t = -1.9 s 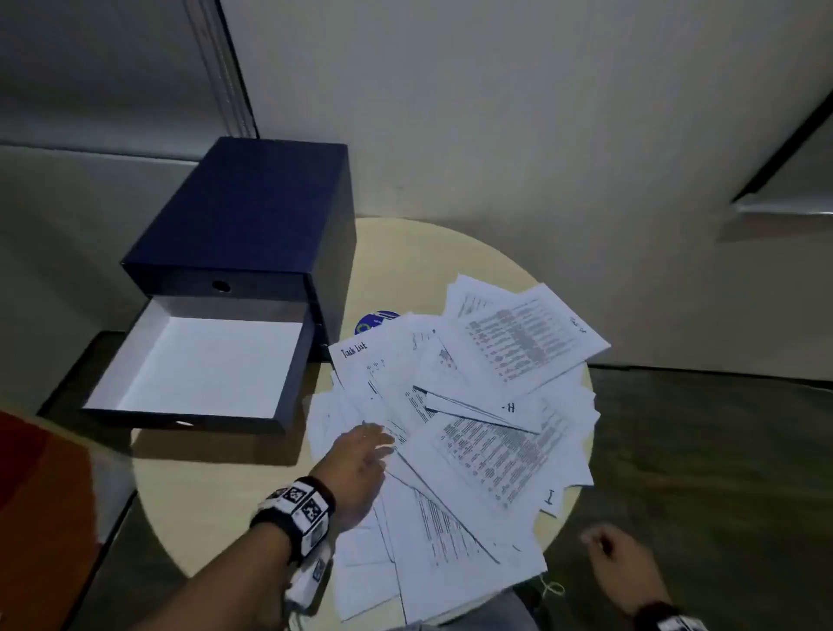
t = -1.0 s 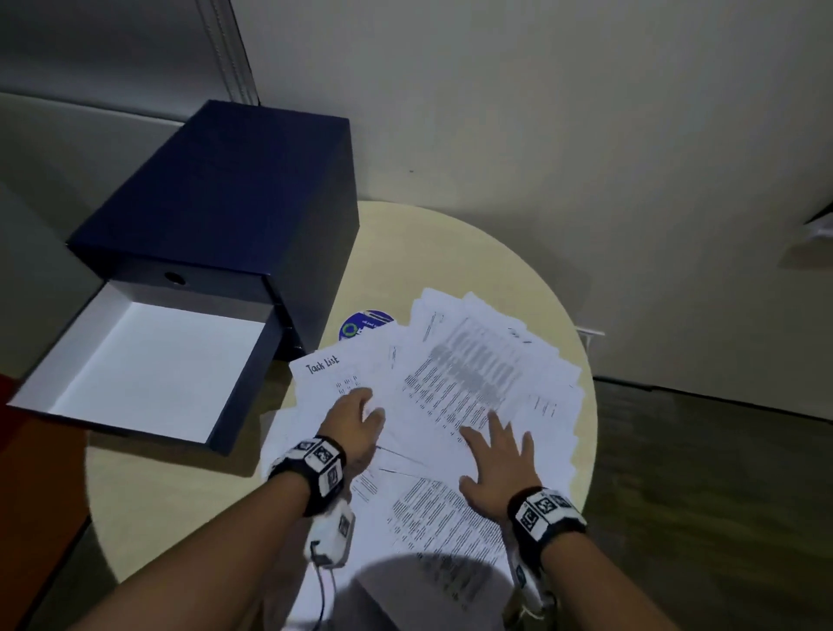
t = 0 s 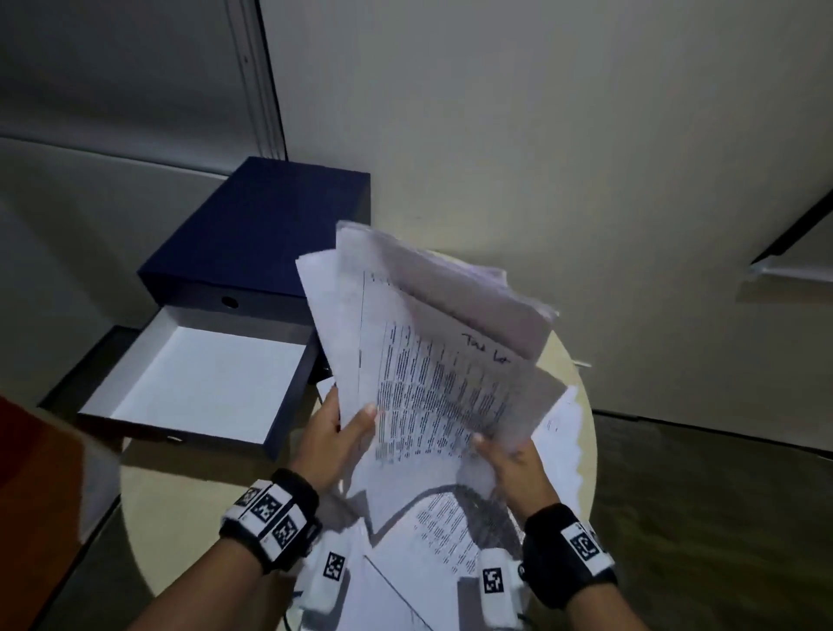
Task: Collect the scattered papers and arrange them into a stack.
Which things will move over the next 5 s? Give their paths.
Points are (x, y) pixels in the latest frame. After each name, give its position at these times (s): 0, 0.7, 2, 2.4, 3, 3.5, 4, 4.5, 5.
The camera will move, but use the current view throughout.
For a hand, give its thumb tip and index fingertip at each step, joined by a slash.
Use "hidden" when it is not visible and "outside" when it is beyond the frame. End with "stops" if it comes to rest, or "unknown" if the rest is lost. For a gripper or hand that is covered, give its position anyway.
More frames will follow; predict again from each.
stack of white printed papers: (427, 377) (441, 437) (426, 484) (405, 404) (432, 494) (428, 496) (415, 512) (420, 509) (431, 499)
left hand: (372, 407)/(375, 386) (381, 444)/(382, 440) (330, 432)/(324, 434) (271, 320)/(269, 307) (357, 487)/(348, 464) (365, 467)/(359, 463) (345, 505)/(353, 496) (328, 497)/(330, 496) (327, 499)/(331, 492)
right hand: (473, 436)/(470, 442) (474, 477)/(483, 503) (485, 522)/(516, 519) (487, 535)/(492, 540) (498, 554)/(512, 537) (458, 519)/(466, 509) (434, 520)/(446, 518) (516, 527)/(564, 538) (552, 508)/(552, 501)

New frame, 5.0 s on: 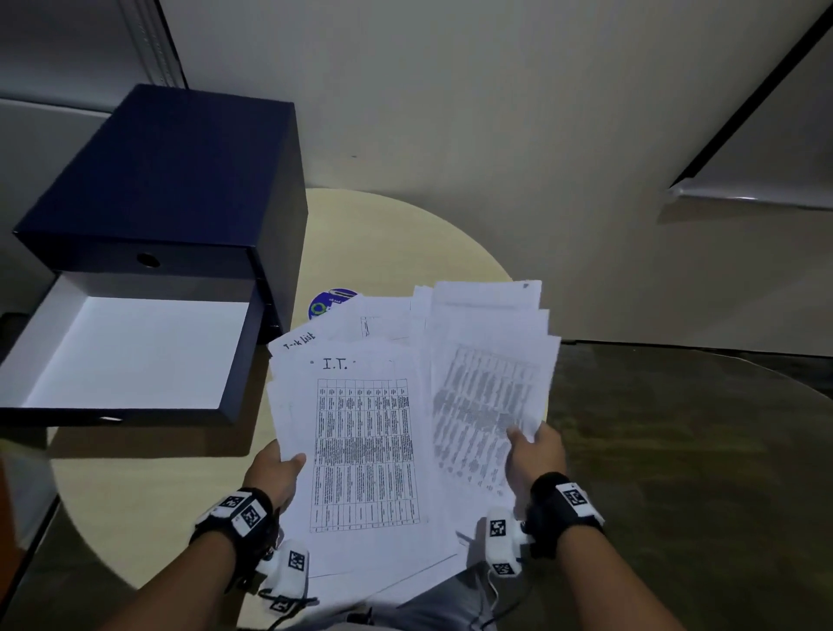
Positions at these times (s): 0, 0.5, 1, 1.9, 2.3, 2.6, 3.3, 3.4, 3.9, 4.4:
stack of white printed papers: (404, 436) (413, 425) (397, 451) (440, 408) (425, 429) (423, 429) (420, 421) (419, 417) (398, 415) (398, 444)
left hand: (297, 455)/(300, 448) (299, 456)/(301, 447) (306, 465)/(305, 443) (393, 398)/(384, 363) (307, 408)/(288, 409) (299, 402)/(286, 418) (297, 340)/(315, 320) (276, 317)/(305, 278) (311, 363)/(318, 362) (307, 446)/(307, 444)
right hand: (515, 425)/(514, 420) (497, 414)/(490, 413) (470, 430)/(479, 428) (471, 431)/(493, 442) (483, 450)/(513, 450) (477, 452)/(492, 455) (477, 453)/(486, 456) (475, 453)/(486, 458) (475, 457)/(485, 464) (468, 444)/(501, 444)

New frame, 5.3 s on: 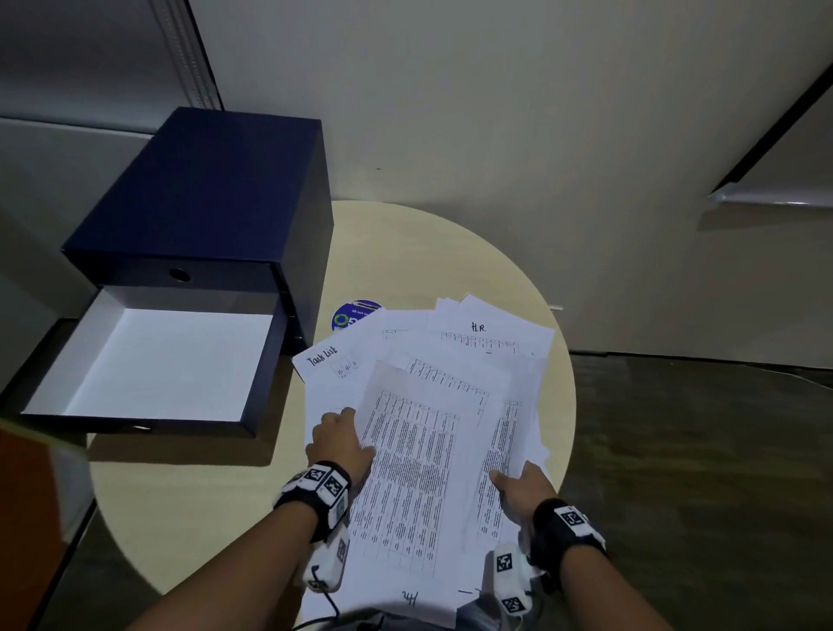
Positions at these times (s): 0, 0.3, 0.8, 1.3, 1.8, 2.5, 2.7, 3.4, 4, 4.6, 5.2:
stack of white printed papers: (423, 462) (424, 463) (432, 425) (426, 380) (433, 471) (427, 468) (432, 450) (444, 386) (424, 387) (395, 457) (399, 456)
left hand: (371, 447)/(352, 419) (375, 445)/(359, 432) (381, 400)/(376, 384) (351, 349)/(308, 330) (344, 458)/(342, 462) (367, 441)/(349, 430) (377, 434)/(370, 415) (372, 421)/(368, 382) (376, 384)/(368, 370) (306, 466)/(291, 470) (306, 466)/(291, 471)
right hand: (492, 470)/(513, 469) (491, 465)/(497, 467) (477, 438)/(488, 406) (494, 403)/(493, 367) (484, 468)/(510, 449) (477, 491)/(479, 455) (485, 471)/(485, 430) (490, 422)/(488, 406) (477, 387)/(482, 376) (491, 437)/(536, 432) (532, 457)/(531, 454)

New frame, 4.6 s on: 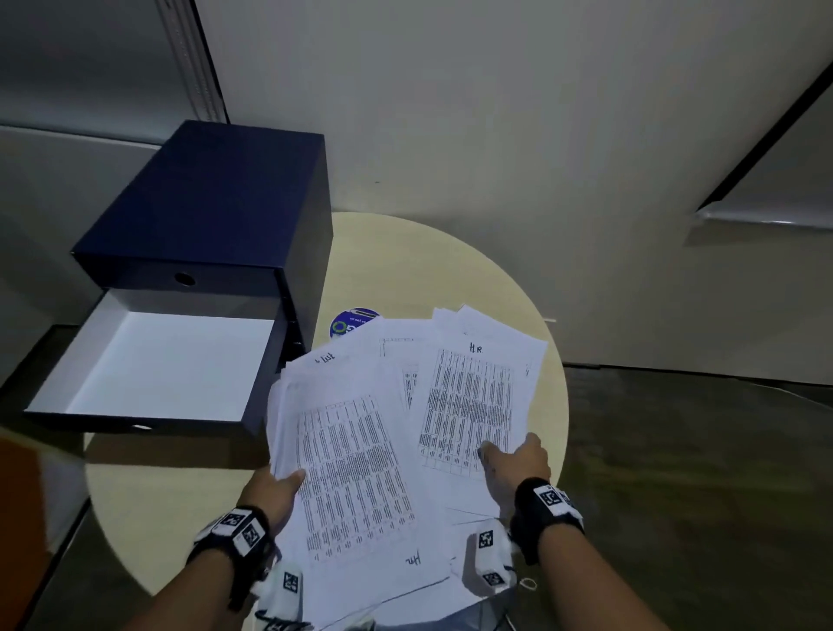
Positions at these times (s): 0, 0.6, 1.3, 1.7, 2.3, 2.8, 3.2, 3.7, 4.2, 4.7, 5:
stack of white printed papers: (391, 462) (395, 460) (398, 456) (376, 477) (387, 466) (402, 453) (378, 474) (383, 469) (382, 470) (405, 444) (385, 449)
left hand: (302, 469)/(288, 474) (302, 470)/(288, 475) (306, 470)/(292, 474) (303, 453)/(301, 467) (306, 492)/(297, 474) (308, 493)/(296, 479) (314, 478)/(307, 470) (304, 497)/(302, 479) (304, 498)/(301, 480) (304, 499)/(302, 481) (305, 492)/(303, 480)
right hand: (485, 442)/(529, 438) (525, 463)/(524, 459) (563, 395)/(565, 380) (411, 478)/(422, 470) (481, 452)/(490, 446) (559, 404)/(550, 398) (421, 492)/(429, 493) (462, 450)/(475, 432) (464, 444)/(469, 444) (544, 361)/(540, 347) (439, 408)/(433, 400)

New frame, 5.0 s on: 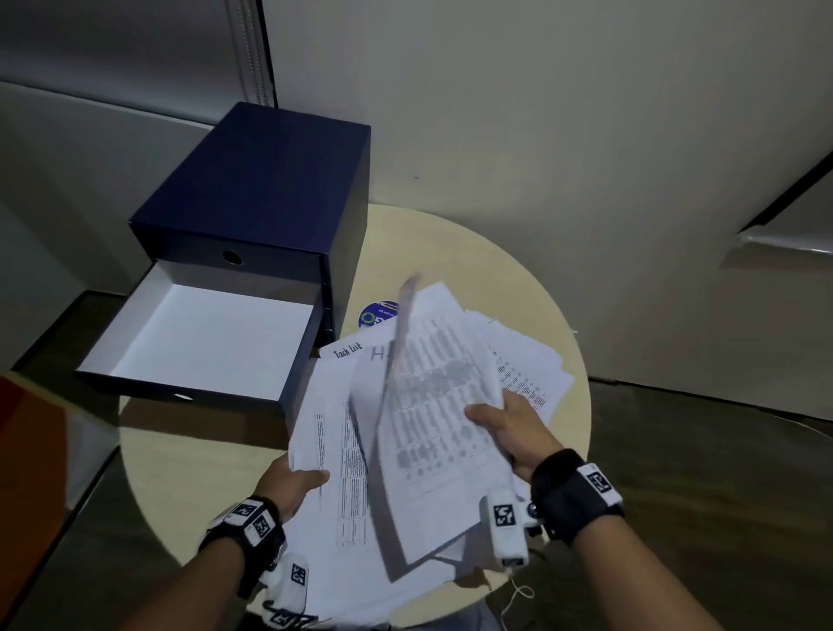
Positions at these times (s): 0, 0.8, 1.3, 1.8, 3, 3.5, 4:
stack of white printed papers: (410, 442) (402, 449) (406, 445) (420, 440) (397, 467) (438, 399) (467, 387)
left hand: (327, 476)/(324, 464) (328, 472)/(321, 460) (327, 472)/(322, 460) (327, 471)/(322, 456) (350, 464)/(340, 446) (365, 408)/(364, 390) (407, 396)/(396, 370)
right hand: (469, 407)/(464, 400) (452, 436)/(476, 435) (515, 431)/(522, 434) (586, 411)/(608, 420) (440, 482)/(454, 490) (466, 437)/(479, 434) (484, 425)/(489, 415)

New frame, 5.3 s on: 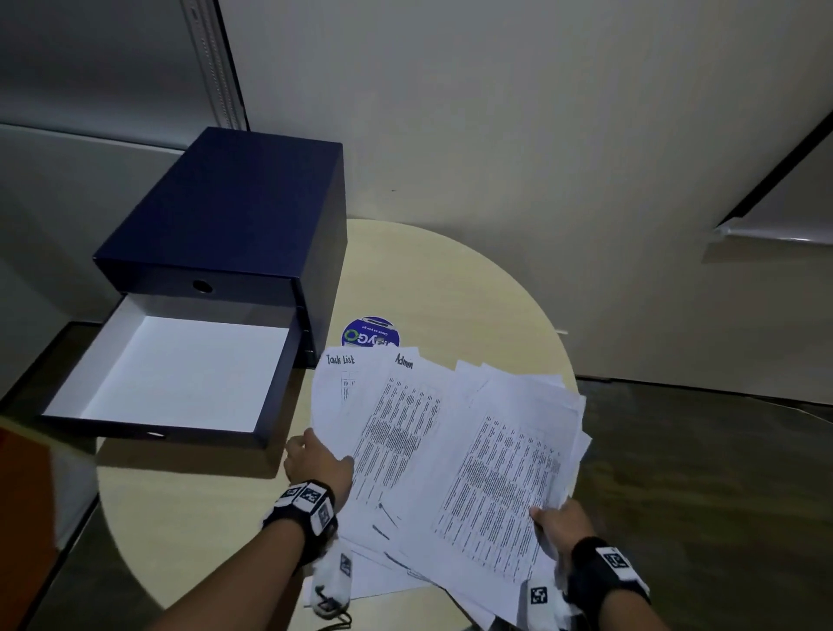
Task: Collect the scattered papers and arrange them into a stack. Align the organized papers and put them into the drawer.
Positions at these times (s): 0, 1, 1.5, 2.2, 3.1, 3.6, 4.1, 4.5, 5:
stack of white printed papers: (462, 475) (428, 475) (436, 483) (442, 388) (443, 399) (445, 404) (440, 403) (439, 370) (424, 399)
left hand: (345, 462)/(314, 437) (344, 445)/(341, 427) (369, 482)/(369, 442) (374, 392)/(370, 369) (367, 414)/(368, 380) (378, 403)/(376, 367) (351, 378)/(366, 367) (372, 368)/(362, 332) (362, 390)/(340, 351)
right hand: (533, 511)/(538, 510) (479, 504)/(480, 496) (478, 509)/(486, 485) (499, 432)/(494, 413) (505, 441)/(508, 413) (475, 441)/(485, 429) (505, 412)/(511, 396) (488, 397)/(511, 357) (478, 425)/(485, 394)

